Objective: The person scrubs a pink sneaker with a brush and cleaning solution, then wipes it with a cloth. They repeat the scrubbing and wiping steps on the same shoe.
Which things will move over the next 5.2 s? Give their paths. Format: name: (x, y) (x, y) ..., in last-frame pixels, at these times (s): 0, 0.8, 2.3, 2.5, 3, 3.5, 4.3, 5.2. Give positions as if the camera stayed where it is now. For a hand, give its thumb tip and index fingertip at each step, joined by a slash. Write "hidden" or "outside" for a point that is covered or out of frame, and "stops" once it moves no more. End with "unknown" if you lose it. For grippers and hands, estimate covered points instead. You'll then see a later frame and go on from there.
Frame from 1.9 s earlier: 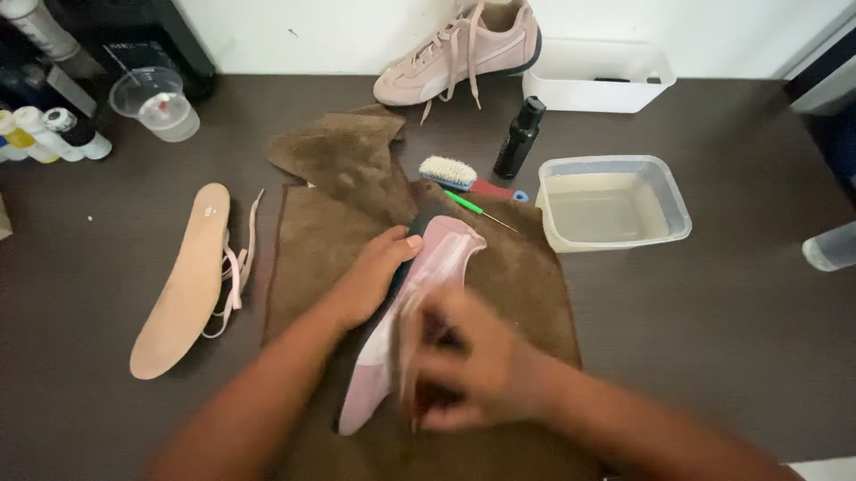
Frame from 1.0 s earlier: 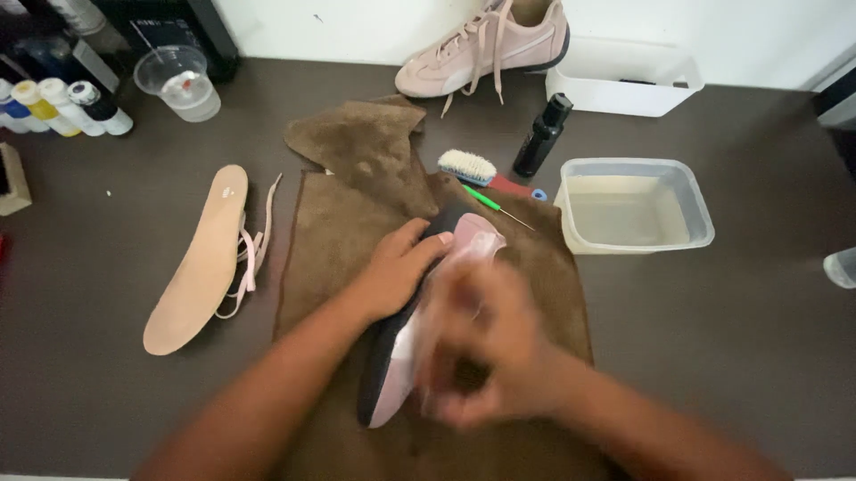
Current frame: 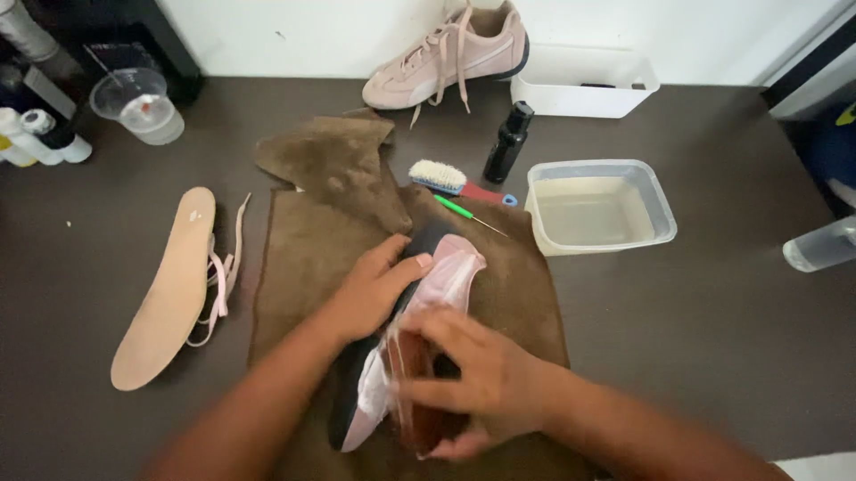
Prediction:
pink sneaker without laces: (401, 327) (405, 338) (401, 340) (392, 337) (394, 339) (388, 340) (395, 338) (397, 333)
wooden scrub brush: (415, 387) (494, 270) (457, 304) (416, 371) (468, 258) (417, 369) (443, 282) (445, 309)
left hand: (425, 259)/(423, 268) (424, 258)/(429, 262) (426, 263)/(419, 275) (424, 265)/(421, 272) (420, 257)/(420, 267) (418, 263)/(417, 271) (408, 258)/(413, 266) (403, 255)/(412, 264)
right hand: (421, 453)/(391, 390) (474, 326)/(488, 252) (443, 362)/(445, 284) (408, 444)/(399, 349) (445, 315)/(469, 232) (418, 435)/(400, 346) (421, 350)/(442, 255) (434, 362)/(438, 283)

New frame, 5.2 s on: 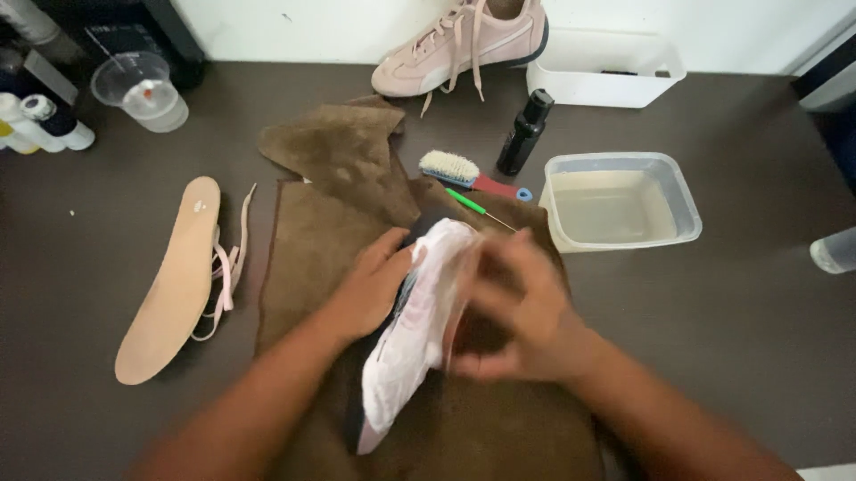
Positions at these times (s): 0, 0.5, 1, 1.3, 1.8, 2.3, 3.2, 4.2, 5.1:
wooden scrub brush: (463, 305) (423, 394) (495, 279) (497, 293) (437, 404) (492, 273) (457, 308) (476, 284) (435, 387)
left hand: (419, 249)/(427, 257) (417, 246)/(418, 258) (414, 258)/(418, 241) (419, 256)/(425, 245) (433, 258)/(438, 262) (429, 252)/(430, 260) (429, 252)/(429, 260) (431, 254)/(427, 266) (434, 255)/(436, 261)
right hand: (449, 357)/(456, 279) (410, 419)/(422, 397) (471, 338)/(499, 255) (473, 346)/(487, 257) (431, 437)/(421, 381) (464, 335)/(490, 243) (441, 389)/(452, 285) (452, 345)/(486, 252) (450, 464)/(414, 373)

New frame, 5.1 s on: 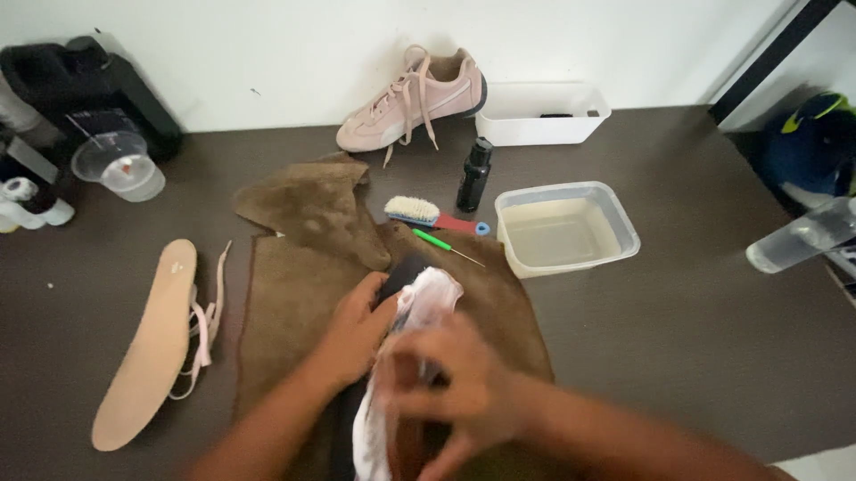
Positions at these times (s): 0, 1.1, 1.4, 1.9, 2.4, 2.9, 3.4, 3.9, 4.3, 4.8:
pink sneaker without laces: (383, 367) (394, 366) (391, 369) (387, 362) (393, 362) (395, 349) (395, 352) (390, 351) (390, 359) (393, 363)
wooden scrub brush: (407, 414) (432, 310) (424, 353) (402, 417) (424, 350) (388, 448) (417, 367) (400, 415) (408, 413) (454, 305)
left hand: (403, 295)/(407, 300) (394, 286)/(399, 287) (395, 286)/(395, 299) (397, 286)/(397, 294) (392, 282)/(397, 289) (383, 275)/(388, 288) (377, 276)/(387, 283) (380, 272)/(393, 284) (382, 277)/(399, 282) (384, 281)/(392, 295)
right hand: outside/(386, 403) (407, 374)/(420, 289) (421, 417)/(411, 336) outside/(380, 406) (412, 403)/(409, 337) outside/(371, 474) (406, 420)/(399, 369) outside/(384, 430) (426, 473)/(394, 443) (435, 361)/(447, 292)

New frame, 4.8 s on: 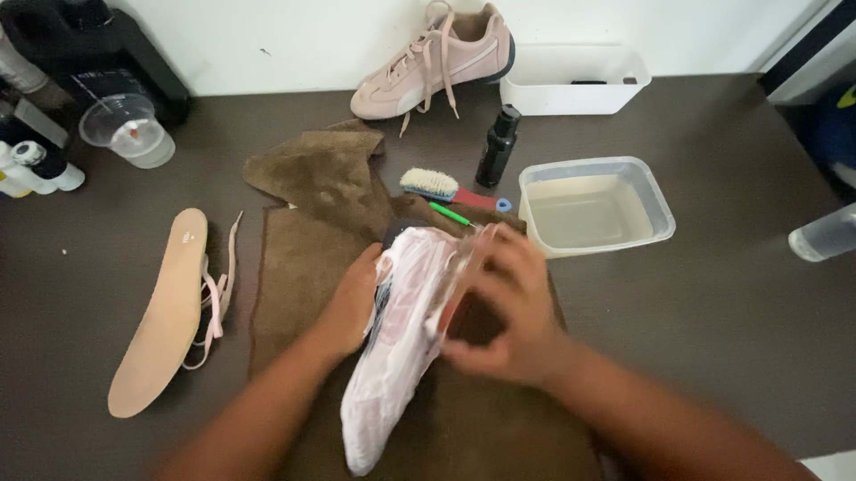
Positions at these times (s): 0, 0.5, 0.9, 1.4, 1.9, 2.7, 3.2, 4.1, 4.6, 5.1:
wooden scrub brush: (463, 287) (420, 392) (429, 361) (429, 343) (431, 369) (434, 303) (414, 406) (430, 354) (447, 326) (422, 392)
left hand: (389, 257)/(397, 271) (367, 244)/(379, 237) (364, 272)/(357, 241) (353, 250)/(359, 242) (367, 252)/(381, 258) (362, 245)/(381, 244) (376, 266)/(376, 244) (384, 257)/(399, 260) (394, 264)/(404, 268) (398, 269)/(409, 268)
right hand: (441, 345)/(456, 274) (427, 461)/(405, 407) (431, 427)/(414, 361) (411, 410)/(405, 337) (430, 433)/(412, 371) (423, 369)/(431, 285) (438, 468)/(397, 443) (397, 419)/(398, 348) (423, 387)/(427, 313) (413, 453)/(395, 376)

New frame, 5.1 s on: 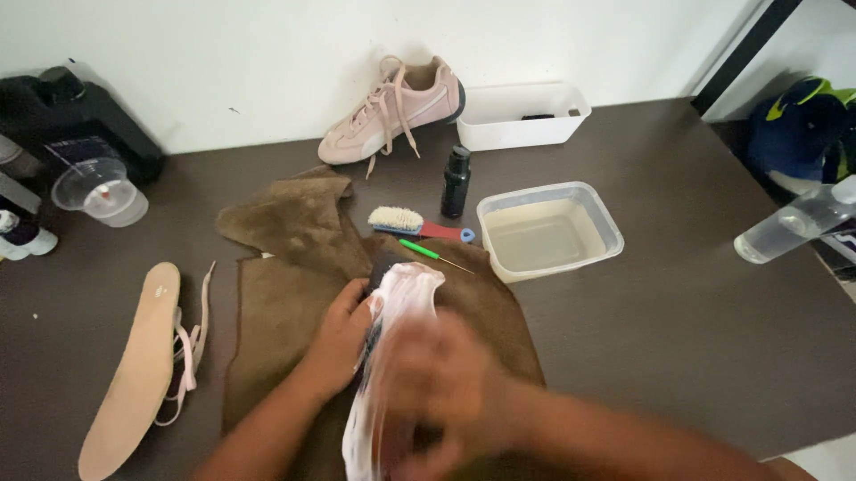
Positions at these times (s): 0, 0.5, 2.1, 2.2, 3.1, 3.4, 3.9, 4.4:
wooden scrub brush: (399, 412) (420, 338) (392, 402) (418, 286) (378, 415) (378, 419) (415, 312) (393, 405)
left hand: (376, 299)/(388, 297) (380, 300)/(390, 298) (371, 317)/(381, 310) (372, 314)/(382, 310) stops
right hand: (394, 472)/(372, 399) (401, 390)/(397, 325) (413, 404)/(383, 391) (400, 367)/(395, 319) (391, 400)/(378, 353) (398, 436)/(381, 433) (405, 388)/(391, 332) (431, 406)/(403, 380)

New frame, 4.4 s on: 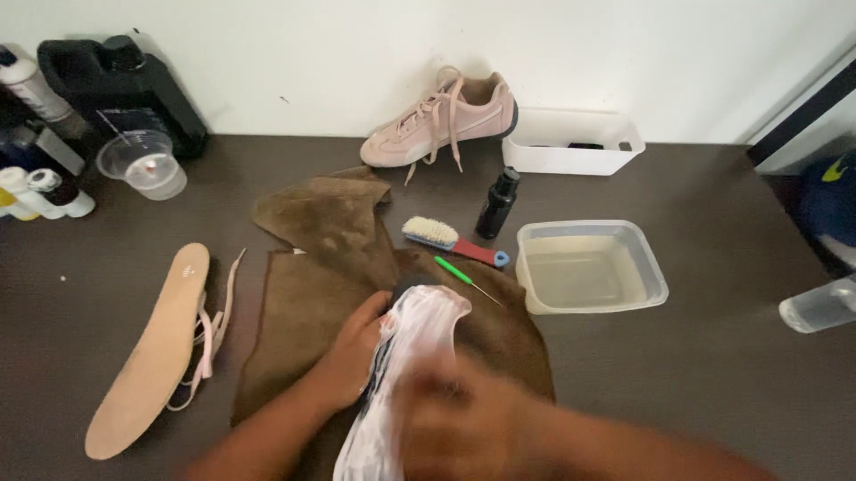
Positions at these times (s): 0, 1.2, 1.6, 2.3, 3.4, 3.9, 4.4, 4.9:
pink sneaker without laces: (393, 379) (409, 384) (402, 387) (405, 393) (393, 386) (406, 371) (410, 392) (414, 374)
wooden scrub brush: (415, 421) (473, 304) (461, 335) (455, 311) (429, 398) (414, 426) (465, 318) (407, 428)
right hand: (452, 428)/(428, 397) (448, 386)/(455, 315) (428, 420)/(429, 357) (425, 388)/(429, 328) (415, 420)/(410, 398) (429, 452)/(405, 429) (435, 398)/(443, 342) (435, 344)/(459, 360)

